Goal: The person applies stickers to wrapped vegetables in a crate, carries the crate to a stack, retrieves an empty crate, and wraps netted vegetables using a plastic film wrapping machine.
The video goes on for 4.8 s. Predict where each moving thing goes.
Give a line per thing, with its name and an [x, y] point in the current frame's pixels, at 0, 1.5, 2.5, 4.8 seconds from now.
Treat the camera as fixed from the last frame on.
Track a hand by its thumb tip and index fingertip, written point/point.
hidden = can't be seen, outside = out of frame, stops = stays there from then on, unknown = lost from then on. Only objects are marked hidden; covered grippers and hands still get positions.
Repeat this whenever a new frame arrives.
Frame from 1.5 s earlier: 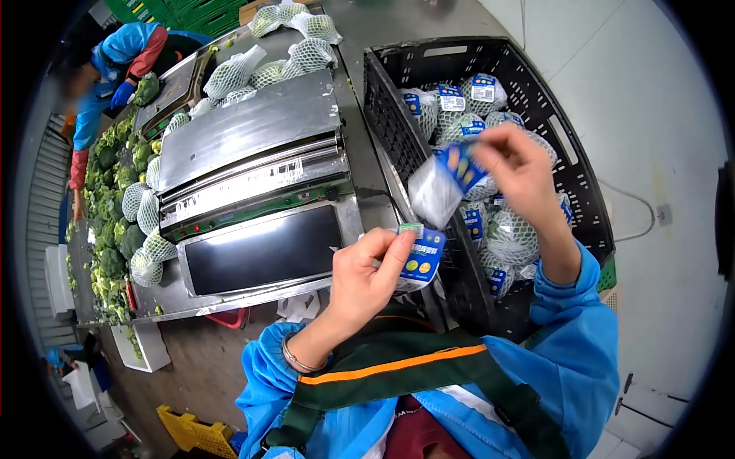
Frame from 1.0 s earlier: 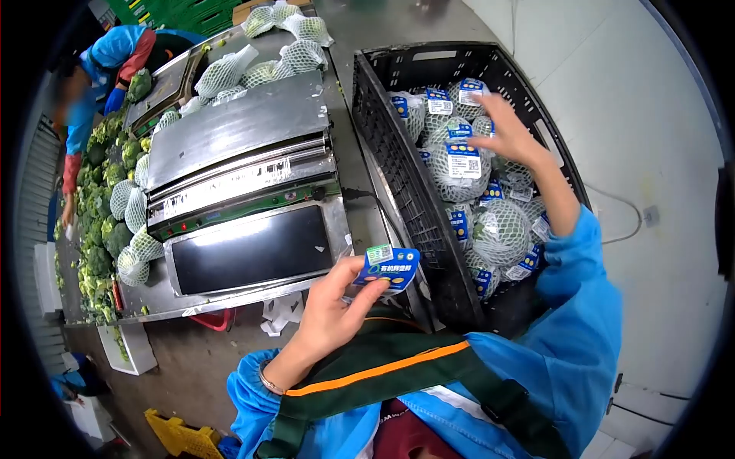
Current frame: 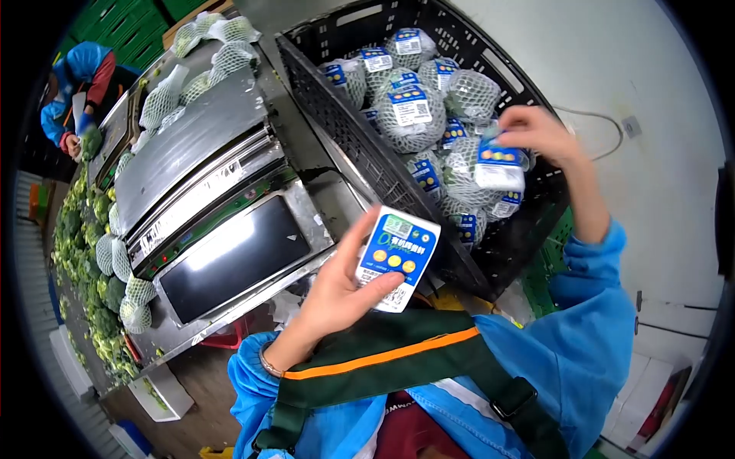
strip of blue stickers: [396, 258] [241, 337] [224, 340] hidden
left hand: [399, 276]/[385, 223] [231, 343]/[219, 330] [208, 336]/[220, 341] unknown
right hand: [504, 144]/[502, 130] [456, 82]/[458, 59] [571, 232]/[582, 216] unknown

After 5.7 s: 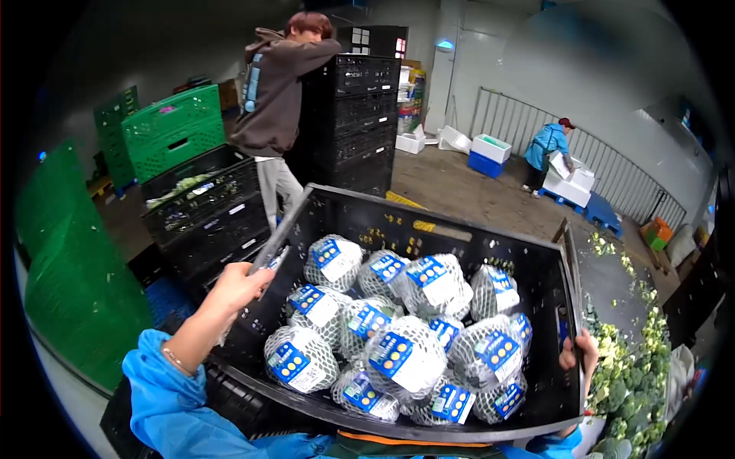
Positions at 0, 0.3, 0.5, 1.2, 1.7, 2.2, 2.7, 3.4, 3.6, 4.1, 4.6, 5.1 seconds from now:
black crate of wrapped broccoli: [408, 321] [388, 328] [396, 314] [394, 311] [401, 307] [373, 323] [368, 289] [218, 82] [264, 80] [242, 126] [261, 126] [253, 123]
blue and white sticker: [402, 361] [384, 362] [383, 349] [386, 349] [392, 353] [388, 354] [399, 319] [285, 97] [277, 95] [250, 104] [251, 100] [240, 105]
blue and white sticker: [500, 356] [488, 369] [494, 342] [499, 345] [505, 351] [494, 359] [487, 303] [319, 71] [306, 71] [256, 86] [261, 87] [251, 93]
left hand: [268, 275]/[264, 288] [275, 266]/[268, 271] [269, 265]/[264, 262] [264, 266]/[256, 260] [263, 269]/[254, 260] [261, 270]/[254, 251] [276, 255]/[274, 249] [146, 102]/[149, 99] [171, 98]/[165, 100] [224, 87]/[208, 96] [293, 122]/[266, 133] [284, 135]/[261, 126]
right hand: [581, 339]/[573, 332] [595, 363]/[590, 357] [601, 344]/[594, 336] [600, 338]/[590, 329] [598, 339]/[587, 327] [600, 340]/[593, 334] [580, 258]/[573, 267] [395, 60]/[390, 66] [339, 58]/[336, 63] [243, 87]/[245, 90] [276, 90]/[266, 97] [272, 98]/[265, 100]

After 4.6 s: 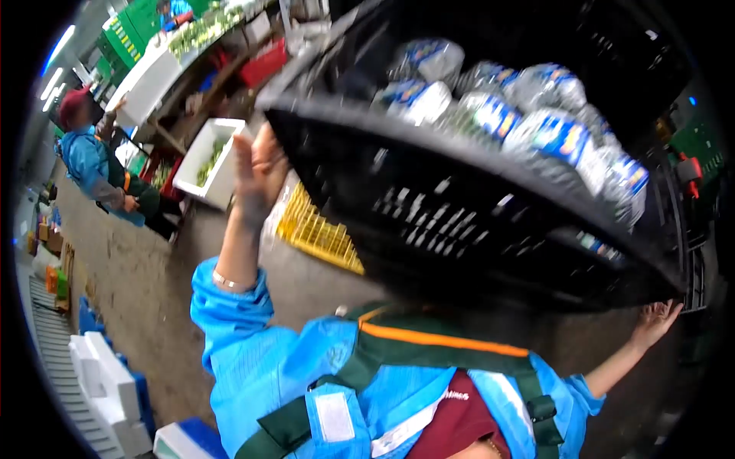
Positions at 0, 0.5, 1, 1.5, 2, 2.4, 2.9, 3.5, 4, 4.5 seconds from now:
black crate of wrapped broccoli: [482, 172] [482, 147] [514, 126] [439, 84] [439, 84] hidden hidden hidden hidden hidden
blue and white sticker: [571, 147] [588, 146] [581, 150] hidden hidden hidden hidden hidden hidden hidden
left hand: [249, 135]/[294, 112] [349, 174]/[332, 109] [313, 215]/[304, 151] [126, 261]/[130, 250] [104, 164]/[109, 155] [209, 117]/[215, 119] [244, 19]/[248, 22] [285, 17]/[289, 16] [288, 17]/[289, 18] outside/[306, 1]
right hand: [679, 299]/[672, 277] [667, 293]/[670, 280] [655, 294]/[662, 287] [341, 283]/[346, 280] [221, 250]/[225, 252] [238, 172]/[239, 177] [260, 61]/[260, 68] [279, 14]/[282, 19] [295, 2]/[298, 5] [336, 1]/[338, 3]

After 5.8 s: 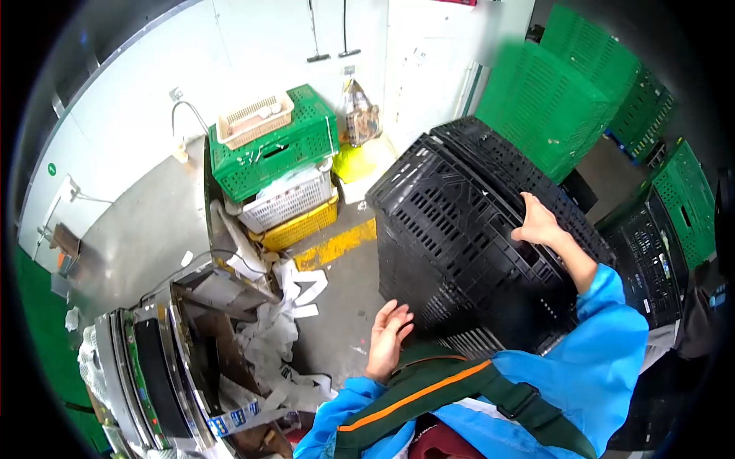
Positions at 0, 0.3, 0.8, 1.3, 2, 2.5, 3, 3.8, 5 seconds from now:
black folding crate: [482, 212] [390, 194] [230, 243] [226, 277] [267, 278] [293, 288] [304, 296] [342, 337] [295, 290]
left hand: [402, 315]/[399, 302] [310, 285]/[304, 261] [202, 325]/[203, 310] [207, 268]/[222, 261] [208, 276]/[209, 294] [220, 302]/[216, 306] [289, 310]/[284, 310] [292, 368]/[306, 365] [285, 394]/[263, 395]
right hand: [515, 231]/[525, 190] [434, 97]/[452, 52] [168, 252]/[184, 242] [314, 321]/[316, 311] [297, 320]/[297, 300] [298, 293]/[301, 277] [347, 303]/[334, 302] [394, 337]/[389, 338] [276, 269]/[273, 266]

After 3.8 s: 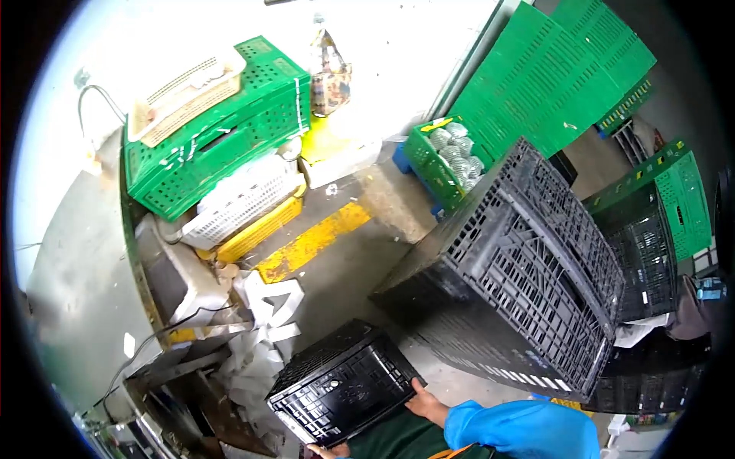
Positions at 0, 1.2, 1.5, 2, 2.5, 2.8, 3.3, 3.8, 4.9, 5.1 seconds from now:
black folding crate: [345, 384] [291, 381] [203, 413] [42, 287] [58, 315] hidden hidden hidden hidden hidden
left hand: [307, 444]/[318, 430] outside outside outside unknown
right hand: [412, 383]/[403, 381] [286, 412]/[276, 406] unknown

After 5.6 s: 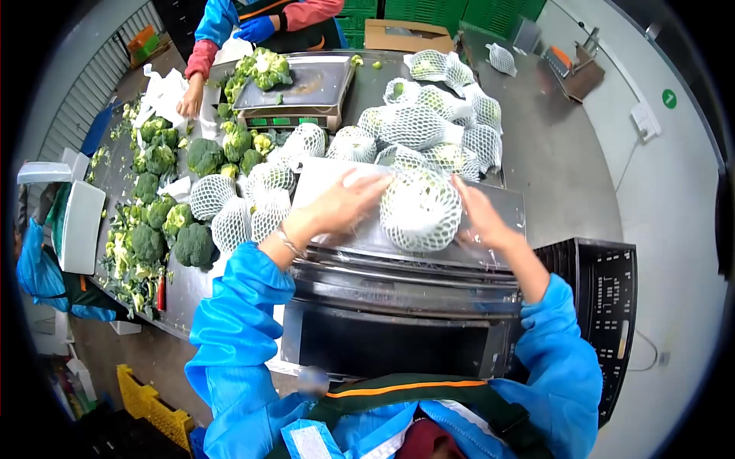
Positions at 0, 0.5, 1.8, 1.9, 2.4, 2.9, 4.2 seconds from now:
broccoli in white foam net: [420, 209] [419, 350] [523, 397] [601, 364] [590, 289] stops
broccoli in white foam net: [249, 277] [249, 277] [249, 277] [249, 277] [248, 275] [233, 257] [423, 223]
clear plastic film: [416, 224] [411, 329] [522, 393] [600, 361] hidden hidden hidden
left hand: [366, 211]/[391, 178] [383, 376]/[388, 325] [478, 390]/[495, 367] [432, 366]/[433, 333] [238, 271]/[219, 278] [222, 293]/[207, 246] [348, 284]/[354, 273]
right hand: [459, 223]/[459, 175] [445, 364]/[438, 337] [581, 400]/[569, 376] [620, 368]/[610, 342] [593, 275]/[589, 275] [498, 274]/[505, 225] [481, 294]/[470, 287]

